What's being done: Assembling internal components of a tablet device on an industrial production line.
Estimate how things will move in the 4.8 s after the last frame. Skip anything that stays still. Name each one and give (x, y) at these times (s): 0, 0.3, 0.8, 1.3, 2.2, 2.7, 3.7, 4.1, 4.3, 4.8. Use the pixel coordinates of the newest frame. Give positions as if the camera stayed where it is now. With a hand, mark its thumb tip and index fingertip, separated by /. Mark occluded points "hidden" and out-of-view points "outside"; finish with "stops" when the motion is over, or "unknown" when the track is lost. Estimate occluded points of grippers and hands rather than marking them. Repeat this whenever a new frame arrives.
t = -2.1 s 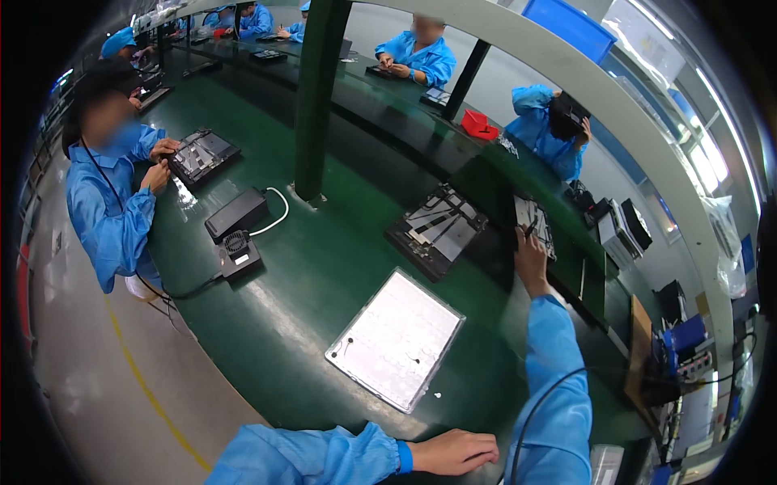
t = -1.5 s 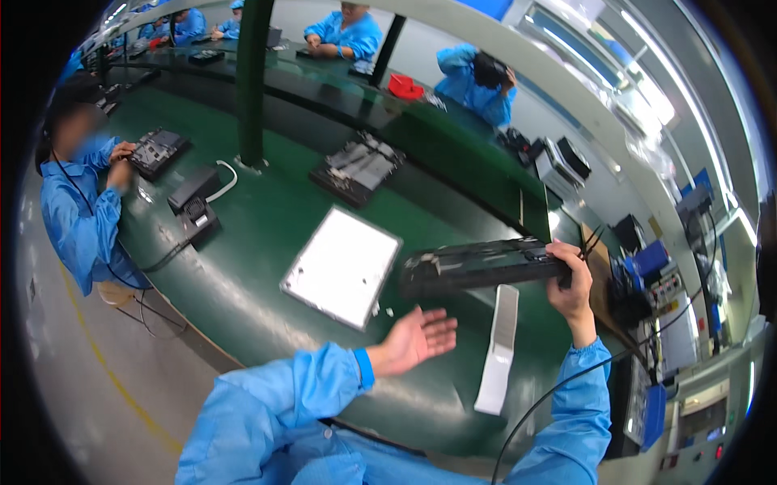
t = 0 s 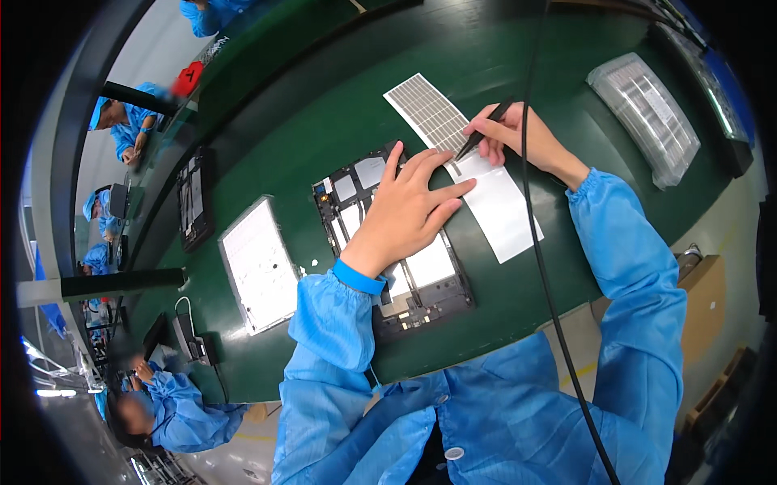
black tweezers: (482, 131) (483, 130) (482, 123) (394, 137) (363, 165) (359, 160) (478, 122) (492, 129) (498, 137) (499, 127)
left hand: (452, 198)/(471, 184) (455, 198)/(473, 184) (453, 194)/(468, 175) (339, 210)/(339, 192) (341, 240)/(332, 220) (332, 246)/(346, 228) (455, 161)/(447, 125) (446, 149)/(436, 132) (445, 149)/(435, 139) (446, 161)/(435, 145)
right hand: (472, 123)/(465, 134) (473, 125)/(469, 136) (478, 107)/(470, 125) (376, 142)/(382, 149) (347, 177)/(358, 181) (347, 167)/(348, 166) (474, 149)/(460, 121) (468, 146)/(469, 123) (469, 145)/(473, 126) (490, 105)/(476, 88)

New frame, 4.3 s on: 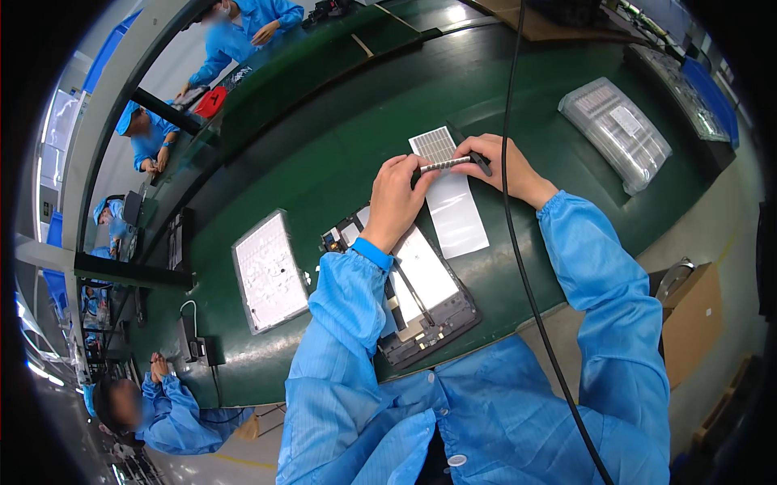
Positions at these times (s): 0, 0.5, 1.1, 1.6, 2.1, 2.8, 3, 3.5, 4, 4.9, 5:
black tweezers: (478, 161) (480, 153) (482, 144) (484, 145) (452, 151) (406, 161) (406, 164) (403, 167) (403, 154) hidden hidden
white sheet of grey adhesive strips: (448, 188) (447, 184) (449, 186) (431, 192) stops
left hand: (434, 172)/(426, 165) (435, 183)/(426, 170) (436, 186)/(439, 165) (439, 188)/(442, 166) (392, 186)/(379, 157) (371, 224)/(372, 207) (371, 224)/(375, 210) (376, 226)/(381, 214) (382, 236)/(381, 218) (271, 272)/(266, 271) (271, 272)/(267, 272)
right hand: (454, 169)/(458, 153) (469, 133)/(459, 120) (475, 142)/(473, 143) (480, 141)/(476, 144) (475, 125)/(464, 129) (396, 158)/(398, 169) (395, 160)/(397, 171) (394, 164)/(395, 172) (394, 162)/(388, 156) (366, 218)/(352, 217) (323, 237)/(311, 233)

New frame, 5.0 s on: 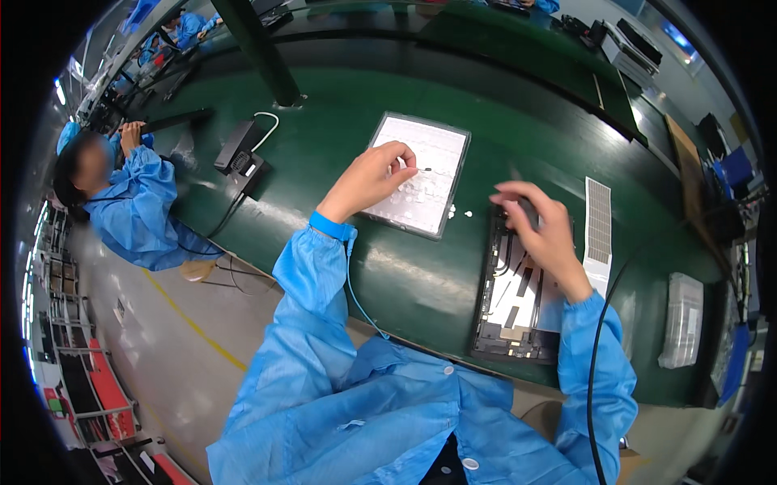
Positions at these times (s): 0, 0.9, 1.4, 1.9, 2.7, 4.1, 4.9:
open tablet chassis: (522, 285) (522, 285) (522, 285) (522, 285) (522, 285) (522, 285) (554, 136)
black tweezers: hidden (452, 170) (456, 166) (450, 166) (568, 182) (591, 227) hidden
small black component with wires: (427, 169) (431, 173) (436, 163) (434, 167) (518, 197) (556, 231) hidden
left hand: (412, 172)/(408, 168) (425, 172)/(423, 167) (430, 169)/(425, 166) (429, 171)/(424, 166) (507, 200)/(506, 198) (552, 231)/(547, 223) (529, 229)/(528, 198)
right hand: (509, 202)/(502, 188) (434, 176)/(438, 175) (442, 168)/(444, 167) (440, 175)/(441, 172) (552, 171)/(541, 162) (560, 238)/(574, 232) (588, 140)/(602, 139)

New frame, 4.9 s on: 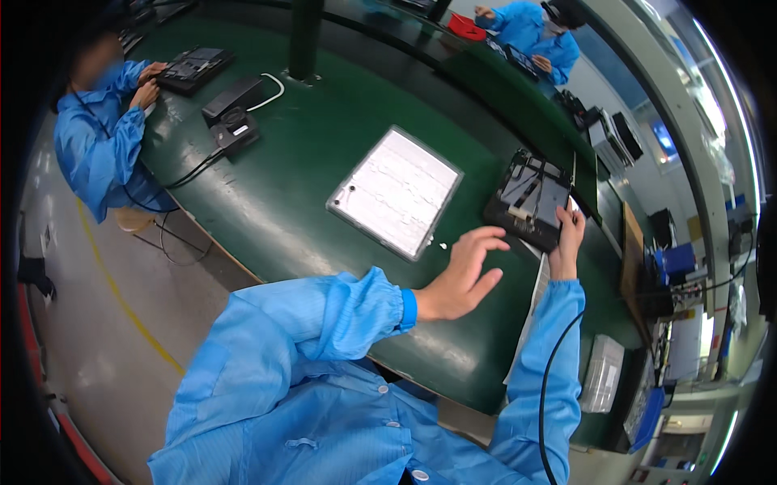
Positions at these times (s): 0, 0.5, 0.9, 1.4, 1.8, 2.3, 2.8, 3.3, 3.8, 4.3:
open tablet chassis: (532, 198) (484, 139) stops
black tweezers: hidden hidden (361, 179) (357, 182) (447, 186) (430, 195) (424, 193) (435, 192) (369, 187) (363, 179)
left hand: (498, 274)/(504, 248) (500, 313)/(504, 307) (491, 360)/(491, 355) (485, 361)/(486, 352) (405, 171)/(403, 163) (403, 201)/(400, 193) (394, 195)/(391, 188) (397, 186)/(401, 181) (335, 155)/(333, 143) (340, 152)/(343, 152)
right hand: (557, 209)/(568, 211) (487, 153)/(490, 142) (378, 202)/(363, 192) (373, 201)/(362, 192) (430, 183)/(425, 181) (412, 192)/(408, 188) (408, 190)/(405, 186) (417, 190)/(419, 180) (357, 200)/(359, 191) (342, 189)/(352, 176)

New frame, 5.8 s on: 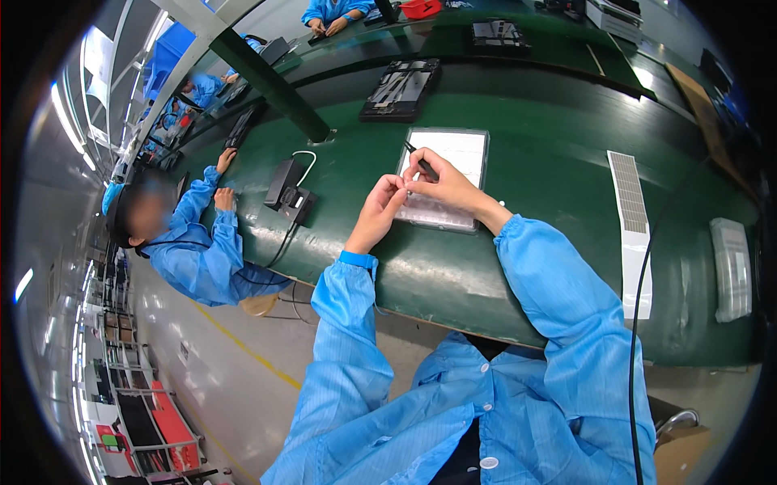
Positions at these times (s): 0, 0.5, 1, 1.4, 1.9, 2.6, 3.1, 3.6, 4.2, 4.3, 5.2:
open tablet chassis: (498, 34) (498, 34) (498, 34) (491, 34) (490, 33) (491, 26) (503, 39) (564, 192) (558, 241) stops
black tweezers: (421, 162) (437, 151) (474, 110) hidden hidden hidden hidden hidden (594, 149) (617, 158) (622, 206)
small black component with wires: (406, 184) (420, 180) (427, 180) stops
small black component with wires: hidden hidden hidden (395, 149) (402, 157) (405, 155) (397, 144) (390, 147) (535, 191) (552, 187) (590, 208)
left hand: (404, 190)/(404, 188) (403, 189)/(407, 189) (396, 183)/(402, 174) (395, 163)/(385, 152) (404, 170)/(398, 154) (405, 164)/(403, 153) (397, 158)/(392, 151) (387, 157)/(387, 151) (522, 197)/(528, 190) (541, 194)/(548, 185) (580, 213)/(578, 202)
right hand: (406, 187)/(409, 168) (418, 172)/(425, 157) (459, 114)/(458, 107) (516, 60)/(515, 47) (494, 58)/(490, 49) (518, 55)/(505, 42) (534, 51)/(526, 39) (647, 155)/(637, 136) (602, 168)/(587, 152) (608, 170)/(601, 152) (595, 211)/(609, 205)

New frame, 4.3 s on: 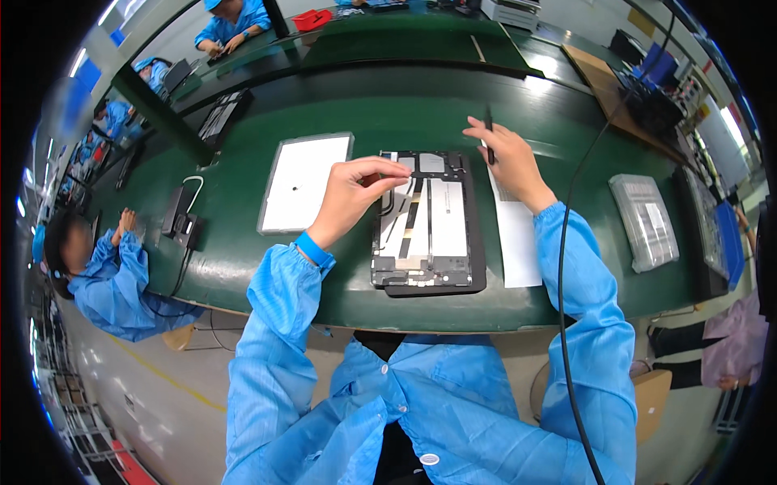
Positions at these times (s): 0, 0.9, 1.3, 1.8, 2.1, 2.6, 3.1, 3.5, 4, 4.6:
black tweezers: (489, 136) (494, 180) (486, 164) (484, 161) (478, 157) (479, 162) (548, 156) (555, 178) (541, 185) (554, 172)
small black component with wires: (412, 175) (458, 188) (452, 175) (452, 179) (449, 178) hidden hidden hidden hidden hidden
left hand: (401, 183)/(407, 174) (448, 195)/(443, 184) (446, 178)/(443, 175) (446, 184)/(442, 180) (446, 183)/(442, 179) (443, 179)/(440, 170) (445, 187)/(457, 179) (495, 215)/(509, 210) (494, 215)/(509, 210) (424, 157)/(446, 142)
right hand: (481, 149)/(470, 133) (464, 190)/(480, 182) (457, 173)/(470, 167) (455, 176)/(468, 163) (449, 176)/(462, 159) (453, 180)/(465, 161) (547, 147)/(534, 141) (543, 168)/(538, 173) (534, 178)/(531, 184) (557, 167)/(544, 168)

